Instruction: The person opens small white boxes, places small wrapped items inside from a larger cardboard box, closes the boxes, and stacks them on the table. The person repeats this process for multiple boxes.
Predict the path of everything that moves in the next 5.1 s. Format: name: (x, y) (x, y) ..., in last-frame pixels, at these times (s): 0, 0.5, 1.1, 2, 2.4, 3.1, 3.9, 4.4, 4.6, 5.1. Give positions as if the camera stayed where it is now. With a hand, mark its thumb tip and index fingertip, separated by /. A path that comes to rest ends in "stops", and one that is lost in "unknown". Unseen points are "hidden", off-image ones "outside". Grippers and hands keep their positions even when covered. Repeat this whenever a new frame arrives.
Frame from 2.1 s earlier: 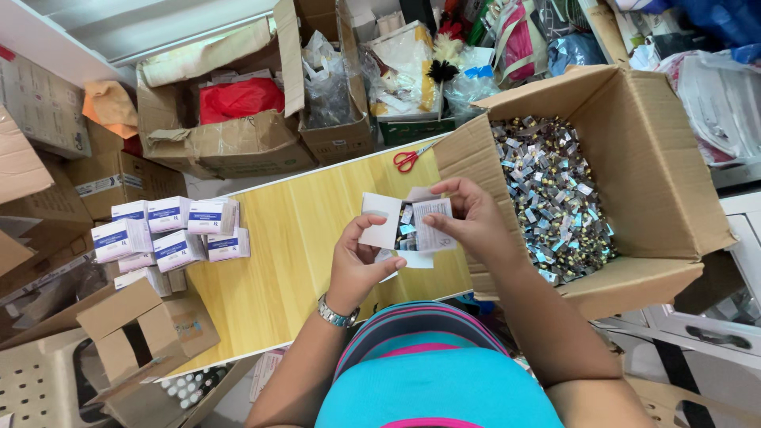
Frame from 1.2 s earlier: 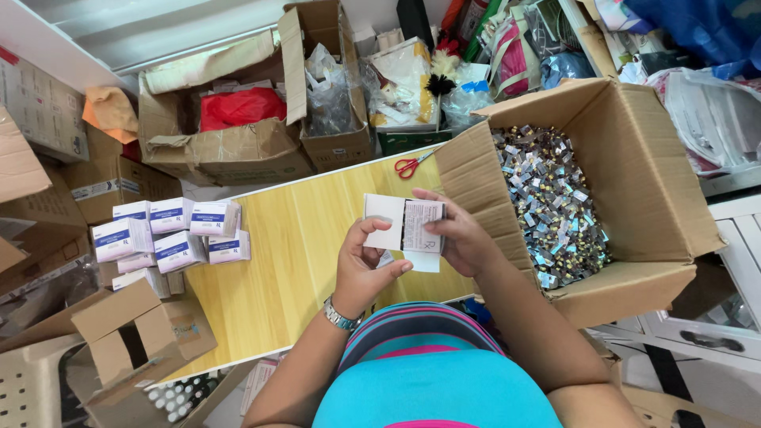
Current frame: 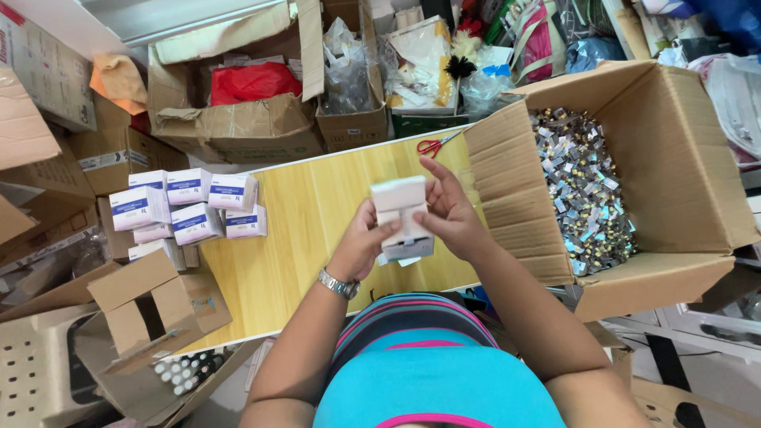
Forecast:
small white box with green print: (403, 226) (376, 234) (364, 237) (340, 246) (338, 246) (341, 246) (281, 267) (211, 276) (229, 284) (229, 284)
small white box with open flaps: (408, 259) (408, 259) (408, 259) (408, 259) (408, 259) (408, 259) (408, 259) (408, 259) (408, 259) (396, 239)
left hand: (397, 225)/(394, 204) (379, 252)/(370, 210) (366, 262)/(358, 208) (353, 270)/(347, 218) (355, 268)/(345, 218) (358, 267)/(348, 223) (281, 283)/(269, 251) (264, 276)/(247, 253) (345, 263)/(331, 234) (398, 262)/(389, 222)
right hand: (420, 218)/(422, 167) (390, 231)/(377, 223) (364, 247)/(363, 234) (353, 248)/(347, 243) (355, 256)/(340, 250) (361, 254)/(356, 253) (371, 254)/(359, 235) (415, 242)/(410, 224) (435, 239)/(431, 225) (547, 237)/(582, 185)

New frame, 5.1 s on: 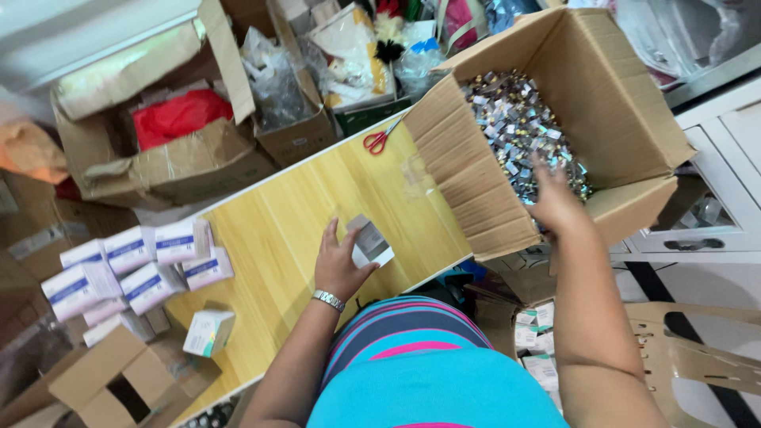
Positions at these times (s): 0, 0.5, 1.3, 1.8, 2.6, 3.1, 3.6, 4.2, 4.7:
small white box with open flaps: (370, 243) (369, 223) (524, 137) (534, 140) (465, 134) (399, 206) (407, 205) stops
few small foil-wrapped items: hidden (526, 167) (549, 173) (545, 140) hidden hidden hidden hidden hidden
few small foil-wrapped items: hidden hidden hidden hidden hidden (517, 153) (515, 148) (406, 200) hidden
left hand: (376, 266)/(358, 229) (391, 248)/(363, 225) (509, 172)/(513, 131) (515, 172)/(521, 130) (456, 169)/(444, 120) (407, 228)/(384, 193) (428, 199)/(420, 187) (381, 207)/(381, 204) (384, 216)/(386, 201)
right hand: (512, 206)/(533, 150) (515, 175)/(517, 171) (536, 181)/(537, 175) (553, 141)/(545, 117) (522, 141)/(523, 122) (511, 160)/(511, 150) (515, 146)/(510, 138) (405, 205)/(404, 196) (412, 207)/(404, 196)

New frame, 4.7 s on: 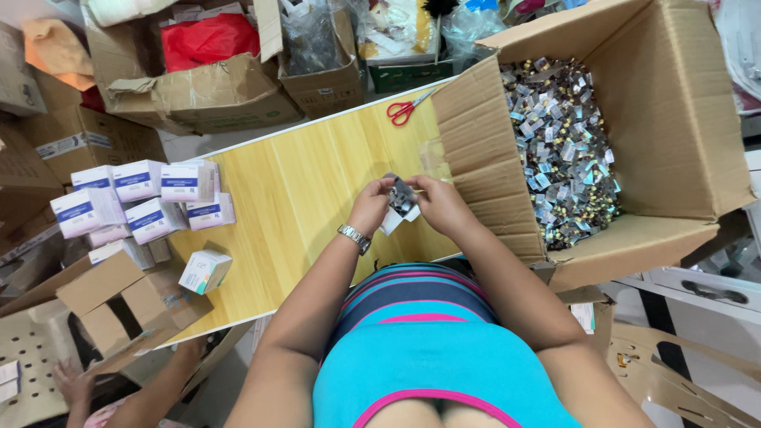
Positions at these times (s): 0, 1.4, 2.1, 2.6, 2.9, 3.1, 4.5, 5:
handful of foil-wrapped items: hidden (556, 114) (551, 128) (445, 143) (359, 198) (367, 212) hidden hidden
handful of foil-wrapped items: hidden (593, 152) (603, 150) (562, 153) (429, 195) (412, 204) hidden hidden
left hand: (387, 199)/(393, 183) (561, 128)/(563, 123) (560, 97)/(575, 99) (459, 119)/(466, 121) (361, 172)/(370, 172) (363, 185)/(369, 188) (408, 192)/(403, 181) (580, 166)/(586, 159)
right hand: (415, 199)/(408, 185) (601, 143)/(601, 139) (621, 132)/(610, 131) (576, 144)/(565, 133) (435, 179)/(426, 175) (416, 188)/(408, 185) (521, 172)/(541, 132) (589, 155)/(604, 134)

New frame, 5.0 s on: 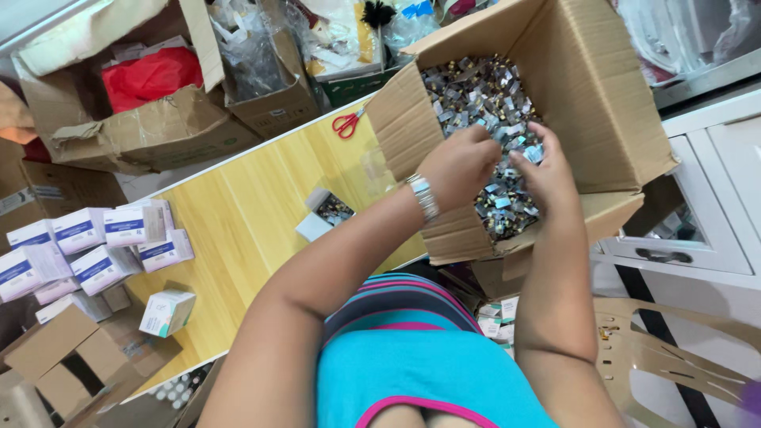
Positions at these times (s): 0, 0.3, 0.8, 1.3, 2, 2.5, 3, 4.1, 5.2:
handful of foil-wrapped items: (529, 151) (540, 170) (540, 168) (409, 197) (349, 221) hidden hidden hidden hidden
handful of foil-wrapped items: hidden hidden (505, 142) (331, 200) hidden hidden hidden hidden hidden
handful of foil-wrapped items: hidden hidden hidden hidden hidden hidden hidden (492, 142) (316, 221)
handful of foil-wrapped items: hidden hidden hidden hidden hidden hidden hidden (558, 161) (337, 216)
left hand: (496, 166)/(500, 159) (483, 190)/(487, 167) (513, 124)/(513, 137) (335, 175)/(334, 192) (329, 215)/(330, 203) (339, 212)/(342, 193) (479, 177)/(482, 151) (509, 115)/(508, 121) (318, 209)/(319, 212)
right hand: (512, 153)/(525, 131) (558, 142)/(552, 145) (565, 146)/(555, 145) (415, 171)/(405, 169) (352, 208)/(342, 212) (418, 185)/(402, 163) (492, 190)/(494, 170) (567, 132)/(559, 128) (333, 211)/(330, 210)

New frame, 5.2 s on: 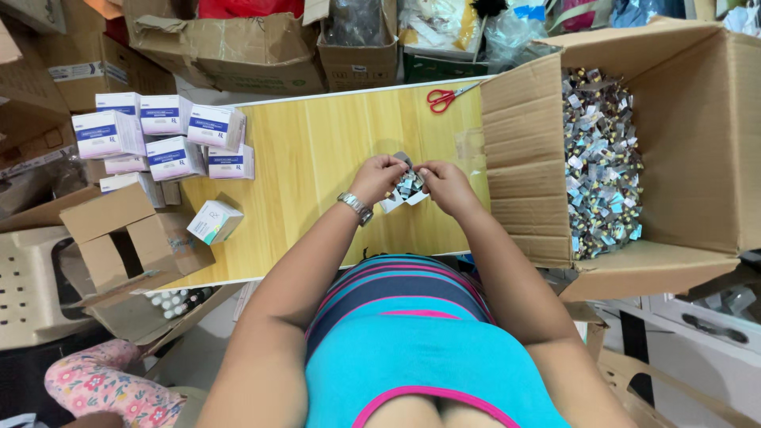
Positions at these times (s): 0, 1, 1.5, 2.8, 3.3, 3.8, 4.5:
handful of foil-wrapped items: (420, 177) (435, 196) hidden hidden hidden hidden hidden
left hand: (406, 164)/(404, 168) (404, 163)/(401, 152) (391, 162)/(391, 155) (402, 181)/(407, 173) (391, 176)/(394, 168) (401, 187)/(414, 169) (413, 191)/(426, 181)
right hand: (419, 171)/(414, 170) (434, 180)/(433, 176) (411, 168)/(414, 159) (433, 176)/(435, 171) (438, 159)/(430, 156) (542, 165)/(544, 156) (581, 177)/(584, 173)

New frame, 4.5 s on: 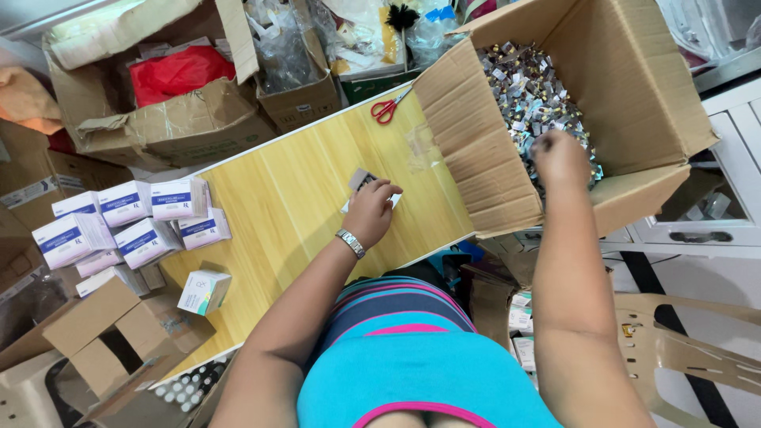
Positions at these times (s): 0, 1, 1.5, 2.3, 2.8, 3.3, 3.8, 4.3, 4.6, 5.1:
handful of foil-wrapped items: (543, 144) (366, 195) (382, 191) (387, 188) hidden hidden hidden hidden hidden hidden
handful of foil-wrapped items: hidden hidden hidden hidden hidden hidden (555, 154) (581, 160) (599, 144) (411, 188)
handful of foil-wrapped items: hidden hidden hidden hidden hidden hidden hidden hidden (527, 117) (367, 208)
left hand: (388, 204)/(398, 192) (359, 176)/(369, 178) (377, 182)/(380, 179) (376, 186)/(385, 178) (379, 188)/(388, 183) (440, 163)/(441, 148) (531, 155)/(527, 144) (551, 130)/(545, 134) (532, 99)/(541, 104) (361, 191)/(371, 193)
right hand: (538, 150)/(539, 146) (381, 170)/(383, 171) (390, 193)/(390, 178) (396, 190)/(393, 180) (403, 188)/(403, 175) (540, 167)/(546, 137) (551, 158)/(558, 153) (596, 140)/(588, 145) (614, 120)/(606, 126) (405, 175)/(404, 180)

